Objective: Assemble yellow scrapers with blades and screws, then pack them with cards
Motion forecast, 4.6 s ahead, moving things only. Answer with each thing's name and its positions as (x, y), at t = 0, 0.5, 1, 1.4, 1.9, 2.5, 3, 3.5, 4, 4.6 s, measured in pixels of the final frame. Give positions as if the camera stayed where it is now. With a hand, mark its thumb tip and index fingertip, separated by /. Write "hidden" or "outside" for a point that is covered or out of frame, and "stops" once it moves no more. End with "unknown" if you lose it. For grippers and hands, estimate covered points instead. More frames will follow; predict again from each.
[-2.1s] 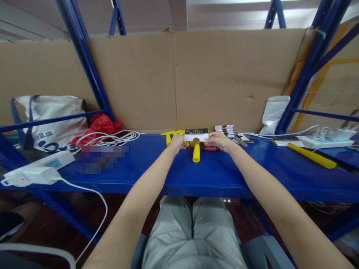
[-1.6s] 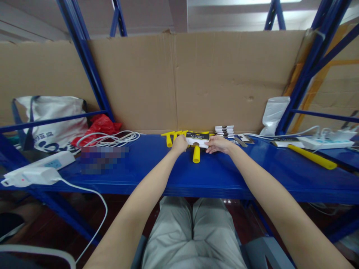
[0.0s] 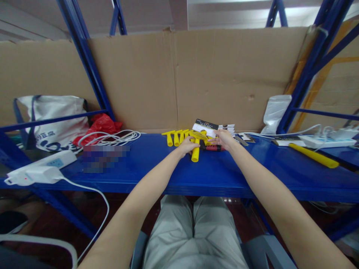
yellow scraper: (196, 147) (176, 135) (175, 133) (178, 133) (183, 133) (192, 135) (203, 144) (207, 146) (212, 148) (211, 150)
black and white packaging card: (205, 129) (204, 129) (202, 132) (198, 135) (198, 135) (198, 135) (198, 134) (200, 131) (199, 135) (197, 142)
left hand: (200, 145)/(195, 137) (178, 130)/(179, 129) (167, 129)/(169, 130) (172, 130)/(174, 130) (181, 128)/(182, 130) (191, 128)/(188, 132) (197, 133)/(199, 133) (188, 121)/(198, 128) (197, 135)/(195, 134) (196, 140)/(194, 135)
right hand: (213, 131)/(214, 131) (211, 131)/(213, 132) (210, 131)/(214, 133) (206, 131)/(210, 133) (204, 130)/(207, 133) (204, 129)/(207, 132) (204, 129)/(207, 132) (207, 126)/(210, 131) (207, 129)/(208, 131) (204, 136)/(202, 133)

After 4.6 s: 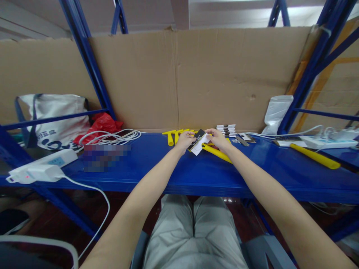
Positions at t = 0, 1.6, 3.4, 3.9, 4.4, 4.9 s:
yellow scraper: (212, 150) (291, 132) hidden (305, 150) (310, 152) (318, 155)
black and white packaging card: (198, 142) (261, 115) hidden (292, 141) stops
left hand: (197, 139)/(194, 135) (193, 137)/(192, 133) (197, 141)/(197, 138) (196, 141)/(198, 139) (195, 147)/(197, 145) (198, 147)/(196, 140)
right hand: (205, 136)/(203, 133) (271, 125)/(262, 124) unknown

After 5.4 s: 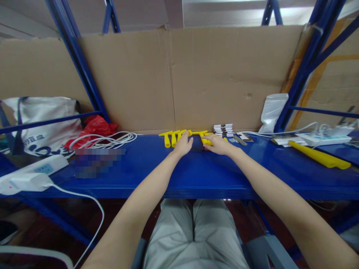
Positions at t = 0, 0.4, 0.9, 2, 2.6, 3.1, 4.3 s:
yellow scraper handle: (190, 135) (195, 131) (201, 126) (193, 142) (189, 148) stops
left hand: (192, 138)/(190, 132) (191, 132)/(190, 126) (193, 128)/(186, 123) (199, 141)/(198, 138) (197, 141)/(194, 139) stops
right hand: (203, 145)/(199, 138) (201, 144)/(200, 132) (205, 138)/(209, 120) (203, 147)/(196, 132) (234, 131)/(240, 121) (236, 137)/(246, 138) (237, 137)/(243, 137)

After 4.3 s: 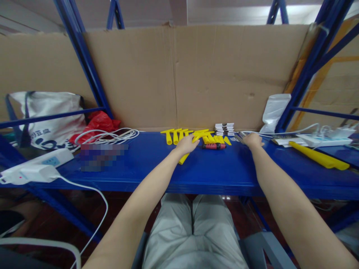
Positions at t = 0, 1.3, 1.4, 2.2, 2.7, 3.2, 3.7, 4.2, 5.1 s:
yellow scraper handle: (191, 145) (193, 141) (193, 141) (194, 142) (194, 142) (194, 144) (200, 148) (200, 147) (197, 145)
metal scraper blade: (240, 137) (205, 134) (205, 133) (206, 132) (206, 132) (206, 134) (215, 141) (216, 141) (210, 138)
left hand: (198, 140)/(194, 137) (198, 142)/(201, 132) (198, 141)/(201, 132) (199, 142)/(204, 134) (200, 142)/(206, 134) (200, 142)/(205, 134) (207, 147)/(212, 138) (207, 146)/(213, 138) (202, 144)/(208, 135)
right hand: (238, 136)/(244, 137) (210, 138)/(211, 142) (209, 138)/(210, 141) (207, 138)/(210, 140) (206, 138)/(210, 141) (206, 138)/(210, 141) (211, 135)/(212, 137) (212, 135)/(213, 136) unknown

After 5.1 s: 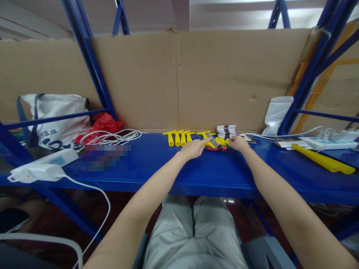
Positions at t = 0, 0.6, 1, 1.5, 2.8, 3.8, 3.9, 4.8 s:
small yellow clamp plate: (228, 141) (228, 141) (228, 141) (235, 132) (212, 141) stops

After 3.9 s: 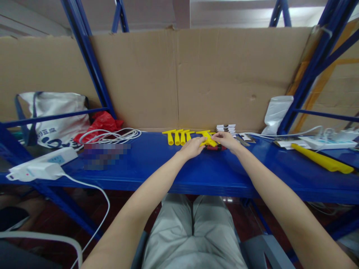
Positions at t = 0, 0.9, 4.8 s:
right hand: (211, 137)/(211, 138) (241, 140)/(237, 137) unknown

